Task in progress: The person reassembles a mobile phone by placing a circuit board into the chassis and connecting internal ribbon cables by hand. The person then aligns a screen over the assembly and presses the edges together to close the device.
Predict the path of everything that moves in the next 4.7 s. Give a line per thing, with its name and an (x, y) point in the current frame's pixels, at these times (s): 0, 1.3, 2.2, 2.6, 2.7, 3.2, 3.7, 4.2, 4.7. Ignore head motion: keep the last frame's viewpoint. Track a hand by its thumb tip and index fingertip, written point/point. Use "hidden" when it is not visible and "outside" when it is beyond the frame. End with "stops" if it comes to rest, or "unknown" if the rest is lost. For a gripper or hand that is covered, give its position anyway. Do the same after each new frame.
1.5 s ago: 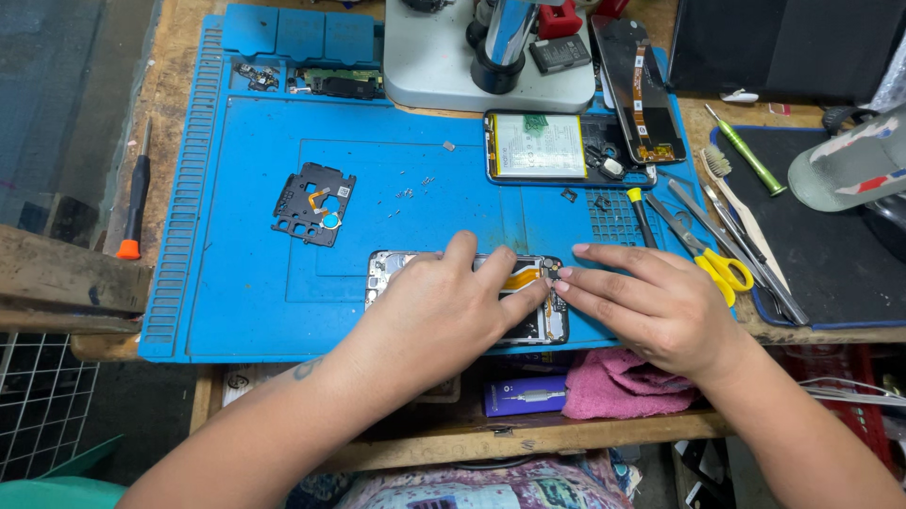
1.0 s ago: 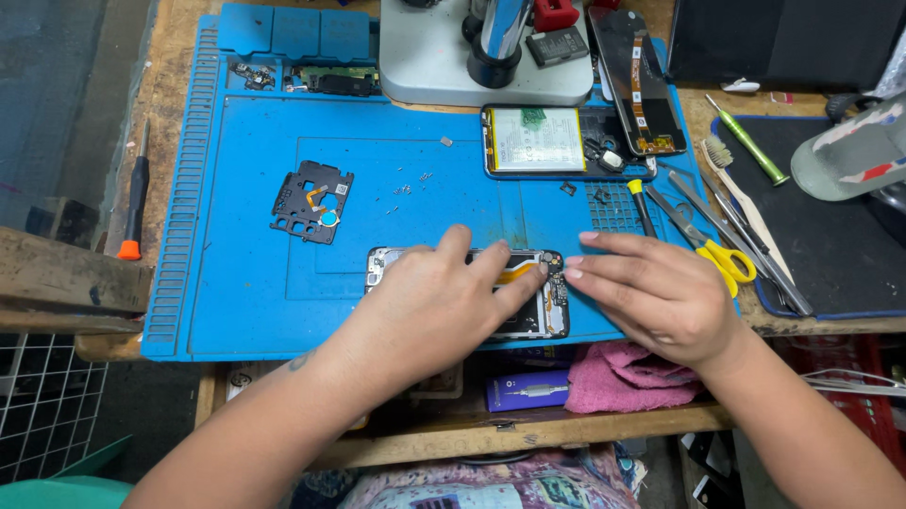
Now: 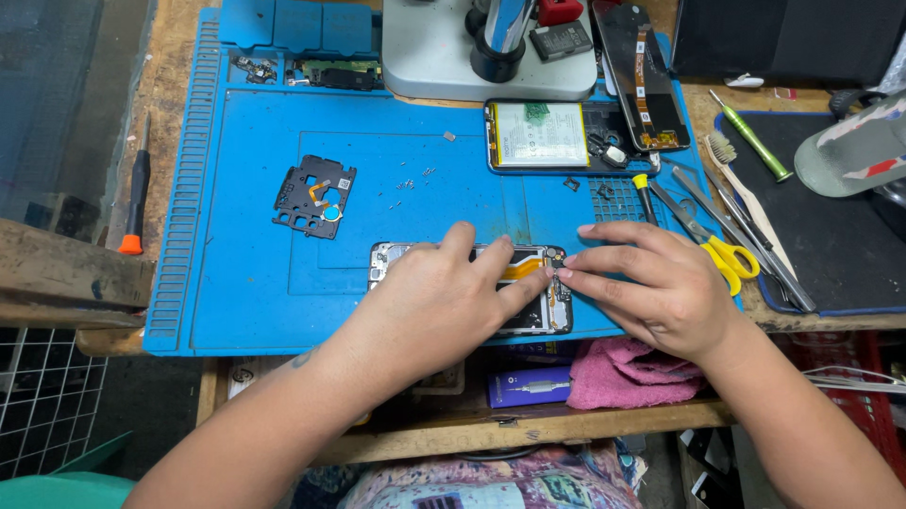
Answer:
left hand: (497, 300)/(543, 267) (501, 296)/(538, 266) (500, 294)/(541, 264) (501, 294)/(545, 263) (501, 295)/(545, 264) (503, 295)/(535, 268) (498, 299)/(537, 267) (491, 295)/(518, 246) (490, 297)/(521, 249)

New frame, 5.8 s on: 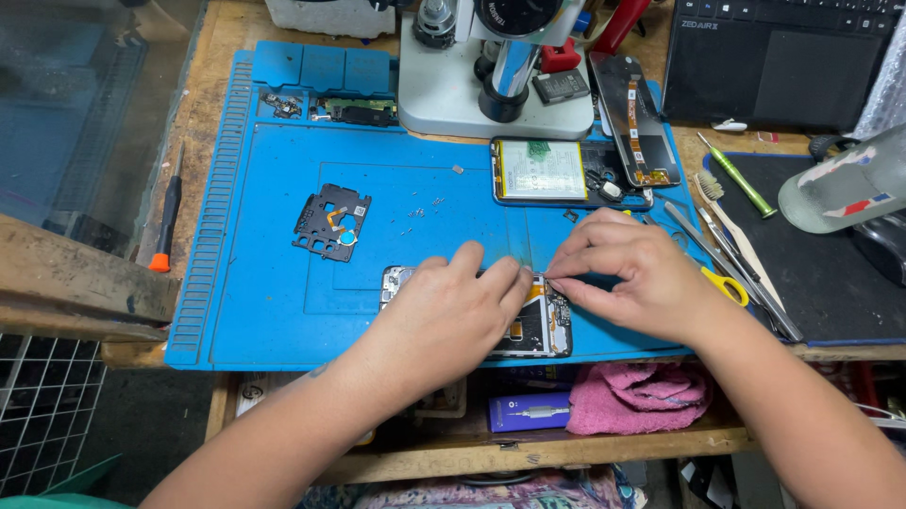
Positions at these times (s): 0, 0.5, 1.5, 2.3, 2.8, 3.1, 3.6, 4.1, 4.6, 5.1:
open phone chassis with orange ribbon cables: (476, 311) (476, 312) (475, 313) (470, 319) (468, 322) (461, 321) stops
left hand: (496, 314)/(517, 269) (494, 303)/(513, 276) (488, 297)/(500, 273) (417, 367)/(419, 256) (422, 376)/(426, 275) (423, 374)/(424, 269) (423, 376)/(417, 290) (411, 376)/(415, 293) (412, 377)/(416, 295) (409, 365)/(412, 293)
right hand: (561, 289)/(553, 275) (555, 292)/(551, 278) (566, 284)/(538, 277) (511, 373)/(527, 284) (502, 386)/(505, 285) (476, 394)/(468, 281) (451, 395)/(439, 272) (461, 378)/(440, 268) (451, 373)/(435, 292) (463, 369)/(441, 310)

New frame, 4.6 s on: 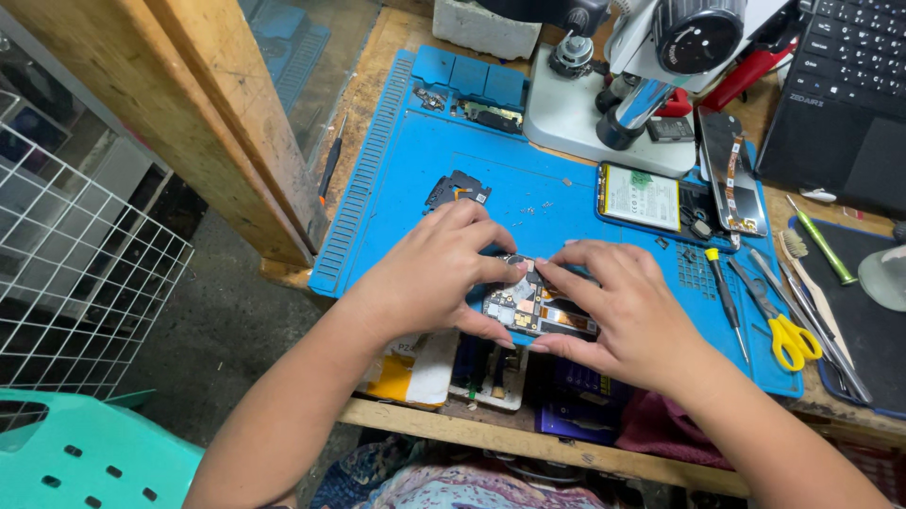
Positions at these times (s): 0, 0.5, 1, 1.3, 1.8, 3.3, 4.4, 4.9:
small black speaker module cover: (698, 222) (698, 222) (698, 222) (698, 222) (689, 213) hidden (689, 328) (673, 306)
left hand: (502, 343)/(519, 272) (500, 333)/(514, 270) (505, 330)/(516, 271) (512, 328)/(518, 272) (518, 330)/(520, 271) stops
right hand: (538, 347)/(538, 272) (549, 346)/(541, 288) (546, 337)/(535, 278) (551, 342)/(542, 273) (695, 204)/(695, 182) (735, 276)/(736, 256) (688, 347)/(694, 312) (680, 322)/(680, 279)

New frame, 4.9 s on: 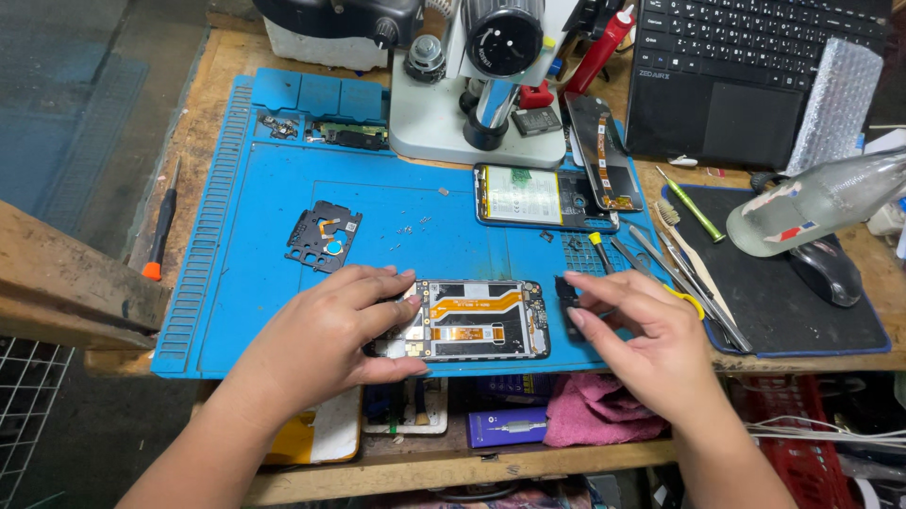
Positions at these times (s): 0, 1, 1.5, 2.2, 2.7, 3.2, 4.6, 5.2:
small black speaker module cover: (569, 307) (540, 320) (537, 319) (529, 320) (536, 322) (538, 330) (546, 323) (542, 312)
left hand: (419, 367)/(413, 301) (418, 367)/(412, 302) (418, 368)/(411, 303) (417, 369)/(410, 305) (421, 369)/(412, 306) (438, 354)/(417, 306) (512, 380)/(532, 297) (507, 377)/(532, 305)
right hand: (578, 321)/(570, 279) (549, 329)/(539, 289) (545, 369)/(534, 299) (538, 362)/(533, 304) (540, 350)/(535, 303) (545, 350)/(540, 327) (561, 313)/(540, 293) (574, 370)/(547, 339)

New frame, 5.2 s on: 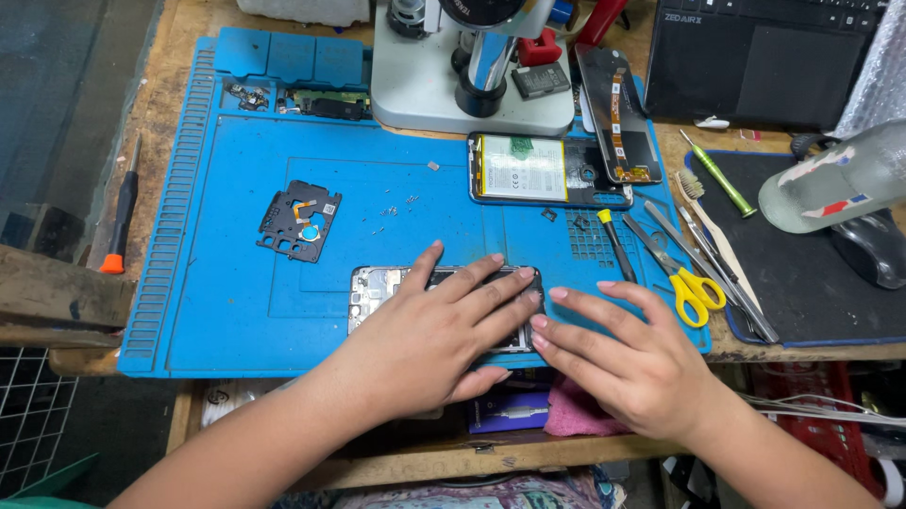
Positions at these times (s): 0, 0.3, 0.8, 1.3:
left hand: (499, 377)/(528, 299) (499, 375)/(531, 300) (503, 382)/(499, 304) (501, 381)/(495, 312)
right hand: (571, 372)/(543, 338) (562, 372)/(542, 343) (542, 366)/(541, 271) (543, 349)/(546, 268)

